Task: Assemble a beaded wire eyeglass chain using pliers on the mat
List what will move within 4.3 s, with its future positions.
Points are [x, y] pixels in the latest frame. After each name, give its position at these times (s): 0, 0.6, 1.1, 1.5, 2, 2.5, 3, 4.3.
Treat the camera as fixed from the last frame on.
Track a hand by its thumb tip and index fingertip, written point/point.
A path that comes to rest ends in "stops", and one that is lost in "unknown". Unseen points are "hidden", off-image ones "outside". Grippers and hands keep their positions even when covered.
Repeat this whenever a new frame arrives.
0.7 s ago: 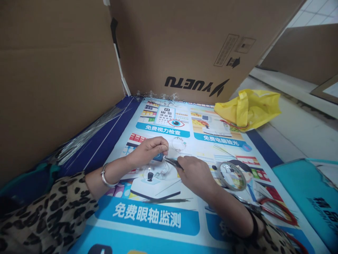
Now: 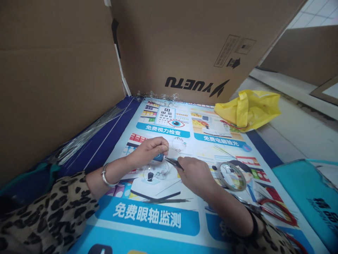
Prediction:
yellow-handled pliers: [177, 164] [183, 160] [177, 174] [174, 182] [172, 190] [169, 198] [168, 199] [173, 193]
looped silver wire piece: [159, 165] [158, 147] stops
left hand: [167, 147]/[166, 153] [155, 130]/[155, 135] [153, 129]/[153, 134] [156, 131]/[155, 136] [157, 133]/[157, 137] [157, 134]/[157, 137] [157, 134]/[156, 138] [154, 132]/[154, 133]
right hand: [179, 166]/[181, 168] [178, 161]/[180, 161] [170, 181]/[171, 175] [167, 191]/[169, 183] [171, 193]/[174, 193] [177, 192]/[178, 197] [174, 197]/[173, 196] [179, 196]/[173, 195]

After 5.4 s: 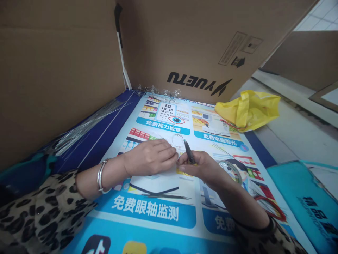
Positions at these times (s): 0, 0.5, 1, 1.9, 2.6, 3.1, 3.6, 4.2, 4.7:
yellow-handled pliers: [191, 157] [187, 158] [190, 157] [192, 156] [192, 156] [182, 158] stops
looped silver wire piece: hidden hidden hidden [175, 159] [175, 150] [168, 154] stops
left hand: [171, 160]/[176, 161] [171, 157]/[170, 158] [166, 157]/[168, 158] [177, 152]/[175, 153] [171, 137]/[169, 142] [170, 139]/[167, 144] [171, 141]/[168, 146] stops
right hand: [179, 169]/[180, 165] [180, 168]/[180, 169] [180, 164]/[179, 163] [178, 158]/[179, 158] [181, 155]/[181, 156] [187, 154]/[183, 151] stops

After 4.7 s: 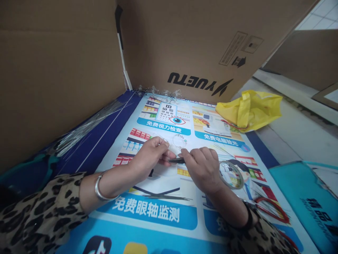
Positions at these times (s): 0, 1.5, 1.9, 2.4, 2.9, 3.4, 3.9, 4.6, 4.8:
yellow-handled pliers: [181, 161] [180, 169] [180, 175] [181, 160] [180, 164] stops
looped silver wire piece: [169, 157] [166, 163] [168, 164] [162, 150] [170, 154] [167, 157] stops
left hand: [172, 144]/[168, 148] [174, 146]/[172, 149] [177, 150]/[175, 156] [163, 131]/[160, 134] [170, 142]/[166, 147] [172, 147]/[167, 150] [172, 148]/[167, 152] stops
right hand: [185, 155]/[182, 151] [174, 180]/[174, 185] [177, 186]/[174, 196] [181, 159]/[181, 158] [186, 160]/[181, 155] [186, 158]/[181, 154] stops

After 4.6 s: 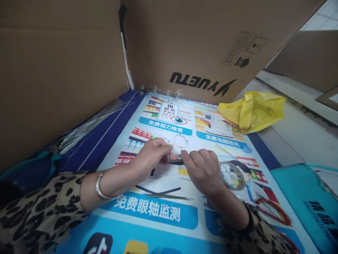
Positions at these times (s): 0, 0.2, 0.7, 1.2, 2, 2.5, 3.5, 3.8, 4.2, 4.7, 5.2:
yellow-handled pliers: [181, 162] [181, 162] [179, 162] [179, 166] [186, 161] [189, 160] [191, 156] [194, 152] [188, 159] [198, 153] [199, 154]
looped silver wire piece: [168, 157] [169, 157] [169, 157] [170, 160] [168, 143] [173, 154] [168, 150] [167, 152] [170, 165] [179, 159] [179, 158]
left hand: [174, 147]/[169, 152] [174, 147]/[170, 153] [175, 145]/[171, 150] [178, 152]/[177, 155] [169, 131]/[167, 134] [174, 144]/[171, 148] [161, 136]/[160, 139] [166, 137]/[163, 143] [173, 144]/[171, 150] [173, 146]/[172, 153] [171, 148]/[170, 151]
right hand: [185, 157]/[182, 153] [185, 157]/[183, 153] [184, 159]/[182, 158] [175, 169]/[181, 176] [178, 164]/[181, 170] [178, 159]/[178, 162] [181, 157]/[180, 159] [183, 154]/[180, 154] [178, 163]/[176, 165] [188, 153]/[185, 155] [189, 155]/[186, 156]

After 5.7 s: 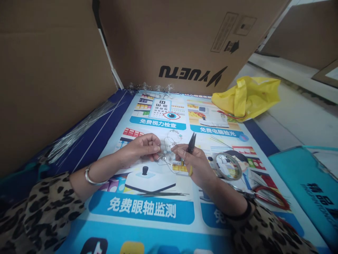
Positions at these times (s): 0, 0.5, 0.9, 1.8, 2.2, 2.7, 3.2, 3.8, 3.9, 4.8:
looped silver wire piece: [169, 154] [172, 155] [170, 155] [166, 150] [166, 150] [166, 150] [166, 150] [166, 152] [166, 152] [164, 161]
left hand: [161, 149]/[159, 146] [164, 160]/[163, 153] [164, 154]/[163, 148] [158, 148]/[157, 142] [157, 147]/[158, 145] [156, 146]/[155, 145] [156, 146]/[156, 145] [160, 145]/[158, 144] [160, 146]/[158, 144] [164, 152]/[161, 150]

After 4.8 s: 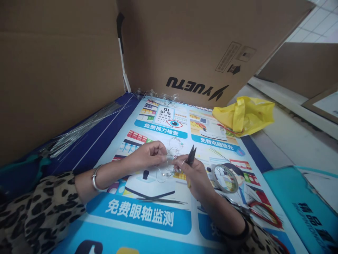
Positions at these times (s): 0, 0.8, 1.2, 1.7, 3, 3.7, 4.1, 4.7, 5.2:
left hand: [167, 158]/[164, 156] [167, 164]/[164, 162] [167, 163]/[163, 161] [165, 162]/[163, 161] [164, 161]/[169, 156] [166, 164]/[172, 156] [166, 164]/[171, 159] [166, 165]/[169, 163] [166, 166]/[166, 164]
right hand: [179, 161]/[177, 162] [186, 156]/[185, 158] [184, 157]/[184, 158] [183, 158]/[183, 157] [183, 162]/[185, 162] [183, 159]/[185, 159] [183, 160]/[185, 160] [182, 160]/[185, 160] [181, 161]/[183, 162]

